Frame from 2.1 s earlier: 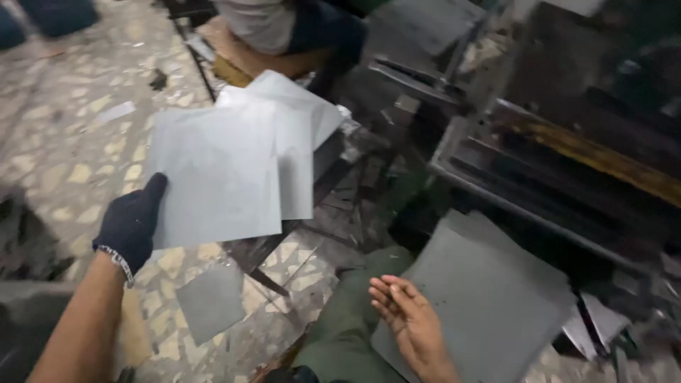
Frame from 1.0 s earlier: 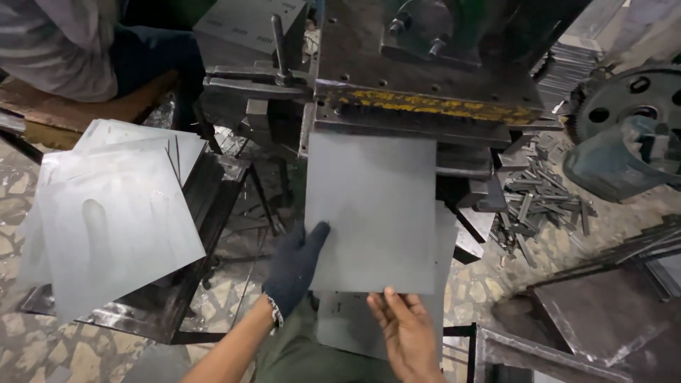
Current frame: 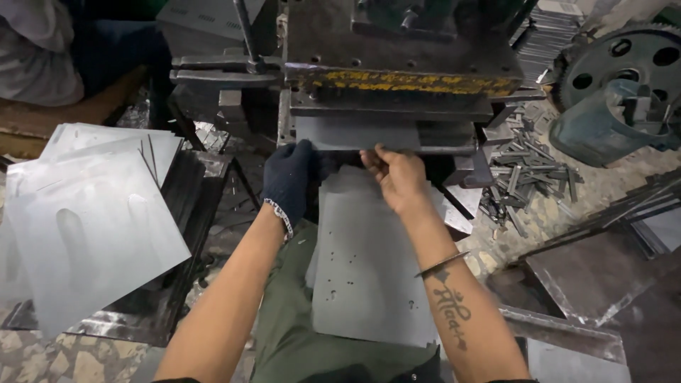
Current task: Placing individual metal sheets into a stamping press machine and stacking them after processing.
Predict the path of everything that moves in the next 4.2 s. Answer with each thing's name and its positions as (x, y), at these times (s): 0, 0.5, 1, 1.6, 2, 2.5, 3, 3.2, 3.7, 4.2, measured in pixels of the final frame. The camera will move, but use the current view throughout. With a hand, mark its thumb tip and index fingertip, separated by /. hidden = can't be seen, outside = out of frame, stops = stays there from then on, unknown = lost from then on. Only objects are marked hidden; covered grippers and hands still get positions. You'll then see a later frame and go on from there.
grey metal sheet: (358, 130) (382, 132) (370, 131) (381, 134) (385, 139) (388, 164) (375, 265) (379, 266) (377, 270) (378, 272)
left hand: (307, 141)/(313, 152) (333, 141)/(340, 144) (320, 144)/(326, 151) (331, 144)/(339, 147) (333, 142)/(341, 146) (300, 222)/(294, 217) (349, 226)/(342, 237) (360, 221)/(349, 227) (324, 202)/(335, 207) (338, 179)/(356, 185)
right hand: (380, 146)/(380, 146) (407, 147)/(404, 148) (394, 148)/(392, 148) (405, 149)/(405, 151) (408, 149)/(406, 150) (402, 203)/(393, 209) (429, 311)/(417, 315) (463, 279)/(469, 271) (440, 271)/(431, 269) (454, 239)/(426, 240)

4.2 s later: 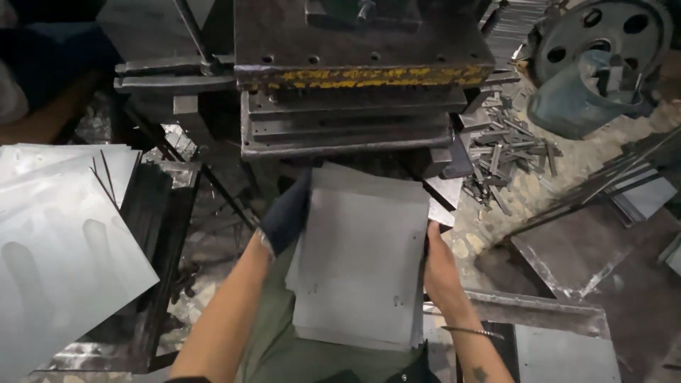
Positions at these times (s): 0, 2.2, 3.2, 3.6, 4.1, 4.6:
grey metal sheet: (55, 272) (24, 310) (324, 126) (341, 128) (350, 127) (353, 135)
stack of punched metal sheets: (360, 261) (342, 263) stops
left hand: (311, 175)/(331, 180) outside (277, 145)/(284, 151) (291, 141)/(300, 150) (300, 140)/(312, 143) (301, 142)/(311, 145)
right hand: (432, 226)/(405, 230) (363, 262)/(354, 266) (352, 137)/(348, 141) (367, 137)/(361, 142) (378, 138)/(372, 139) (377, 138)/(371, 141)

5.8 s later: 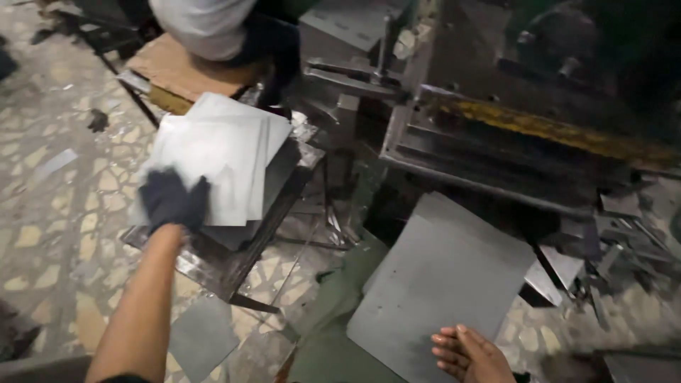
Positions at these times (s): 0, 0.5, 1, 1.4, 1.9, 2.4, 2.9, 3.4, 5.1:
grey metal sheet: (202, 170) (190, 166) (332, 164) (376, 168) (486, 177) (486, 167) (511, 180) (507, 181) (405, 283)
left hand: (208, 177)/(170, 166) (111, 193)/(112, 196) (273, 204)/(274, 188) (323, 221)/(322, 208) (417, 181)/(423, 177) (425, 163)/(430, 167) (446, 175)/(450, 180) (443, 172)/(448, 185) (139, 219)/(149, 223)
right hand: (464, 330)/(448, 335) (447, 324)/(432, 329) (406, 301)/(394, 291) (434, 274)/(419, 258) (488, 214)/(481, 215) (491, 193)/(488, 192) (517, 203)/(509, 204) (514, 200)/(501, 202) unknown

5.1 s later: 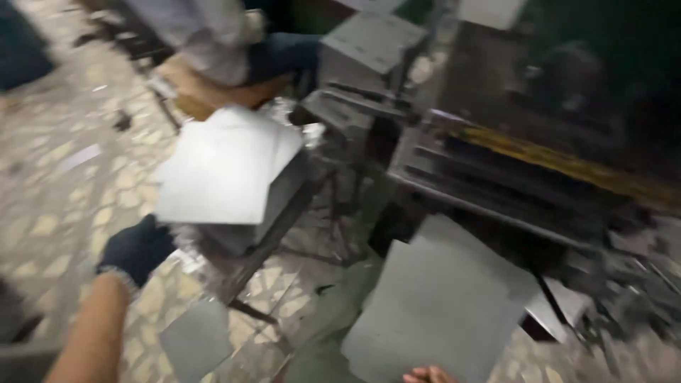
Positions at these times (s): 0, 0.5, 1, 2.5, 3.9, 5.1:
grey metal sheet: (216, 173) (226, 166) (230, 168) (243, 165) (286, 180) (503, 201)
left hand: (155, 218)/(163, 222) (146, 209)/(155, 207) (168, 169)/(142, 164) (231, 174)/(186, 164) (206, 211)/(216, 211) (454, 191)/(456, 196)

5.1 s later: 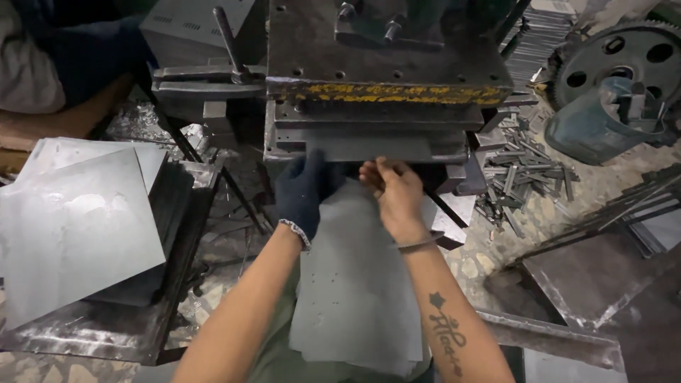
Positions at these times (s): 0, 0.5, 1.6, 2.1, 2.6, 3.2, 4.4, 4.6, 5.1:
grey metal sheet: (367, 143) (363, 146) (354, 232) (332, 335) stops
grey metal sheet: (80, 232) (80, 232) (80, 232) (80, 241) (16, 287) (319, 200) (360, 213) (362, 175) (354, 142)
left hand: (315, 154)/(321, 157) (320, 156)/(328, 161) (317, 303)/(314, 308) (181, 247)/(178, 210) (10, 301)/outside (259, 232)/(266, 229) (312, 236)/(316, 238) (309, 186)/(320, 189) (306, 154)/(314, 163)
right hand: (382, 162)/(377, 162) (386, 161)/(383, 166) (381, 292)/(362, 298) (369, 324)/(352, 342) (355, 316)/(341, 333) (347, 287)/(339, 279) (388, 285)/(381, 288) (394, 226)/(385, 228) (379, 157)/(374, 158)

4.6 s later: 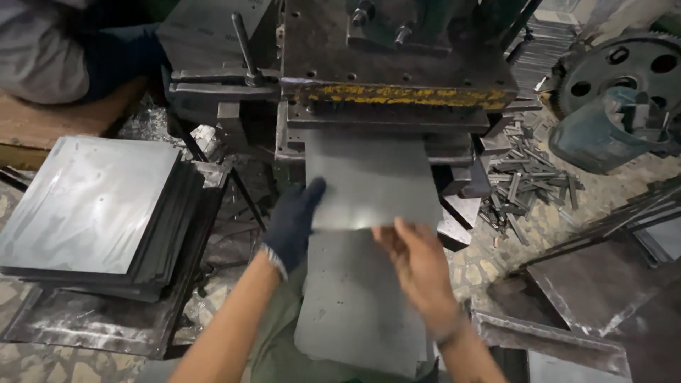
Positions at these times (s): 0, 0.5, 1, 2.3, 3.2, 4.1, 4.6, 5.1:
grey metal sheet: (371, 172) (363, 140) (378, 140) (384, 149) (363, 292) stops
grey metal sheet: (90, 204) (90, 204) (90, 204) (90, 204) (90, 204) (68, 186) (338, 169) (344, 144)
left hand: (320, 182)/(329, 186) (317, 152)/(324, 161) (329, 152)/(335, 158) (333, 150)/(339, 152) (210, 188)/(196, 173) (78, 263)/(17, 227) (284, 176)/(296, 182) (294, 148)/(304, 151)
right hand: (403, 222)/(393, 224) (388, 156)/(382, 158) (398, 156)/(395, 158) (404, 156)/(396, 157) (396, 308)/(383, 321) (355, 292)/(340, 303) (365, 220)/(356, 220) (365, 156)/(364, 154)

